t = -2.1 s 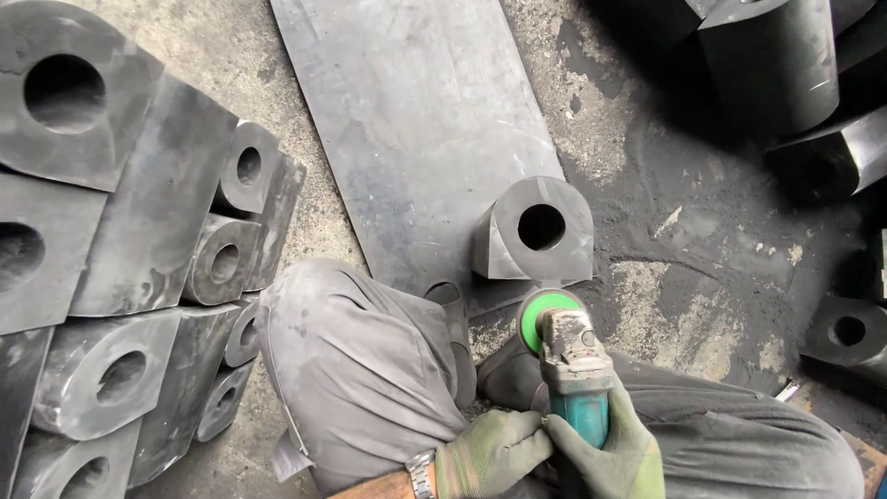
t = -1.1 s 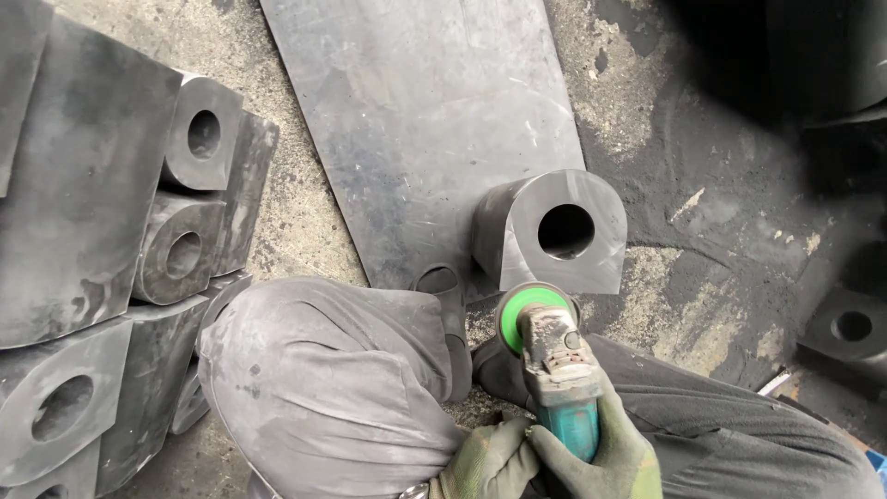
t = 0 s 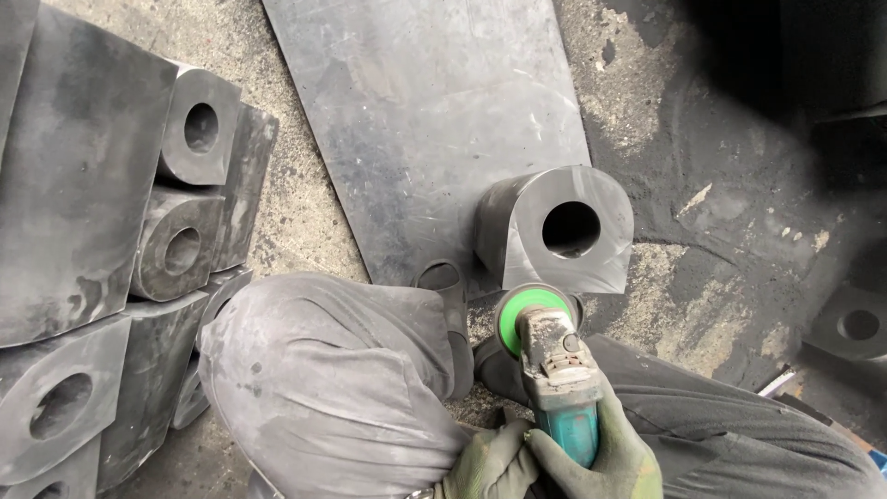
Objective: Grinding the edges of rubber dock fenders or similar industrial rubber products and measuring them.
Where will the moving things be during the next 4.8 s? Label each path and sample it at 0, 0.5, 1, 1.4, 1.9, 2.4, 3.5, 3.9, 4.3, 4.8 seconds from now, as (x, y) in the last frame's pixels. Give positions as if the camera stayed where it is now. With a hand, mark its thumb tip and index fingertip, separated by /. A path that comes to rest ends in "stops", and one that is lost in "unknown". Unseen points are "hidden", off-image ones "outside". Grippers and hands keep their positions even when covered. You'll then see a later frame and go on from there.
teal angle grinder with green disc: (556, 365) (586, 366) (609, 366) (595, 369) (571, 374) (567, 378) (674, 420) (563, 417) (559, 395) (568, 391)
D-shaped rubber fender with hole: (561, 231) (561, 231) (561, 231) (561, 231) (561, 231) (561, 231) (554, 245) (543, 256) (548, 258) (553, 260)
left hand: (530, 442)/(532, 438) (550, 444)/(550, 442) (580, 445)/(575, 449) (581, 458)/(563, 456) (577, 463)/(566, 446) (560, 469)/(552, 439) (543, 231)/(546, 178) (554, 240)/(599, 213) (609, 212)/(574, 201) (608, 188)/(568, 180)
right hand: (541, 437)/(594, 355) (559, 438)/(613, 362) (573, 438)/(627, 370) (578, 437)/(637, 369) (559, 437)/(624, 361) (562, 447)/(623, 363) (635, 481)/(676, 430) (543, 483)/(596, 400) (537, 460)/(588, 374) (547, 456)/(594, 370)

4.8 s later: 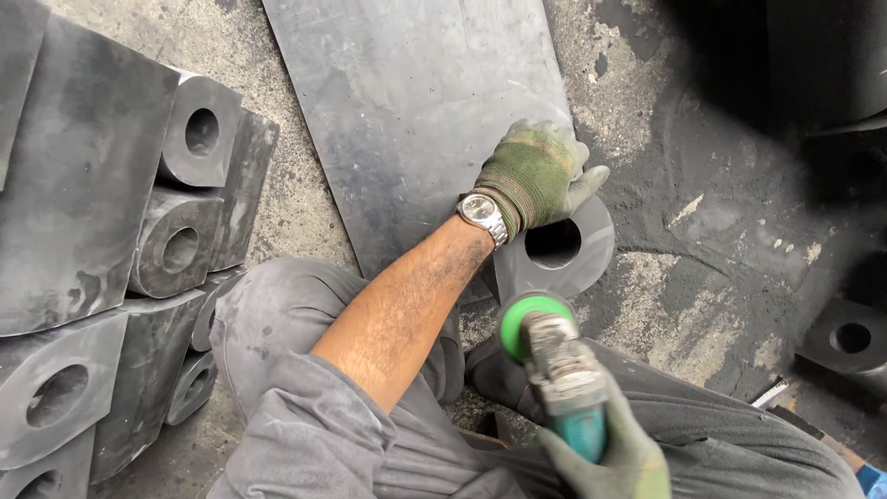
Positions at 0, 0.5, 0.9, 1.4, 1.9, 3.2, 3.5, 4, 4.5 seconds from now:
teal angle grinder with green disc: (561, 370) (575, 352) (591, 350) (597, 350) (562, 352) (554, 365) (564, 352) (558, 346) (549, 347)
left hand: (603, 174)/(565, 168) (595, 172)/(564, 165) (515, 212)/(509, 183) (503, 215)/(507, 178) (505, 213)/(507, 179) (507, 218)/(506, 175) (505, 210)/(506, 177) (503, 203)/(507, 179) (504, 203)/(507, 178)
right hand: (539, 432)/(586, 350) (548, 419)/(596, 342) (562, 408)/(615, 345) (556, 413)/(610, 342) (534, 421)/(590, 347) (536, 425)/(587, 348) (541, 408)/(599, 334) (545, 395)/(595, 330) (547, 398)/(594, 326)

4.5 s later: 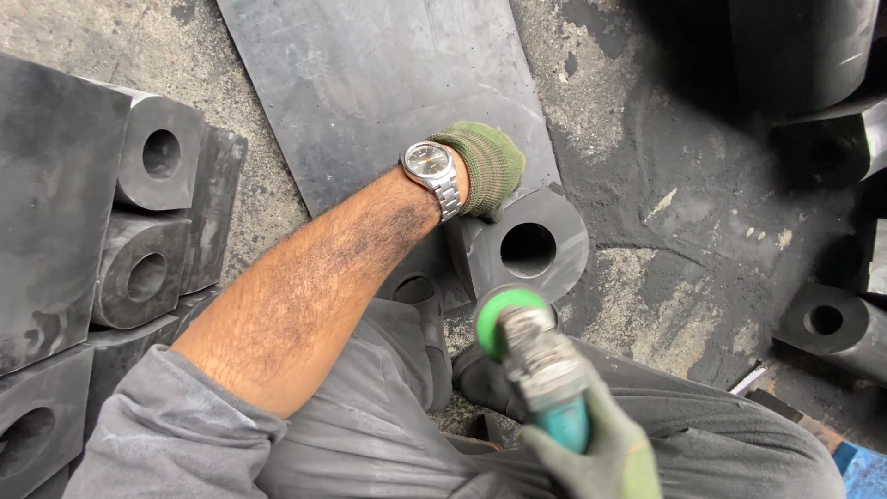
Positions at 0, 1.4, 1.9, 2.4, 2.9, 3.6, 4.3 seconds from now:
teal angle grinder with green disc: (541, 366) (547, 383) (531, 363) (520, 355) (531, 323) (539, 369) (551, 366)
left hand: (486, 217)/(488, 191) (490, 213)/(492, 192) (489, 213)/(493, 191) (487, 211)/(490, 192) (485, 199)/(488, 192) stops
right hand: (541, 420)/(586, 341) (545, 435)/(595, 349) (531, 425)/(575, 339) (510, 423)/(557, 329) (511, 400)/(556, 319) (527, 425)/(571, 344) (536, 430)/(581, 342)

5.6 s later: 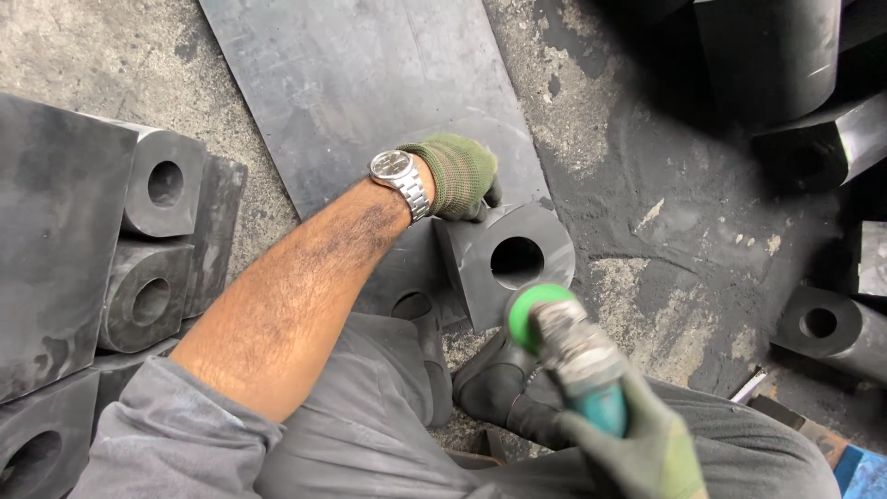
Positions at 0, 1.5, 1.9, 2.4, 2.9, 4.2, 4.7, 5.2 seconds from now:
teal angle grinder with green disc: (574, 353) (513, 400) (513, 394) (519, 380) (558, 350) (555, 375) (562, 367) (548, 380)
D-shaped rubber fender with hole: (510, 263) (477, 274) stops
left hand: (473, 212)/(488, 203) (467, 261)/(476, 203) (470, 260)/(479, 204) (472, 260)/(479, 204) (475, 257)/(493, 202) (485, 245)/(500, 203) stops
right hand: (562, 422)/(601, 338) (518, 455)/(558, 368) (521, 454)/(562, 367) (509, 447)/(548, 355) (532, 424)/(567, 345) (533, 452)/(575, 369) (533, 434)/(581, 353) (527, 444)/(566, 360)

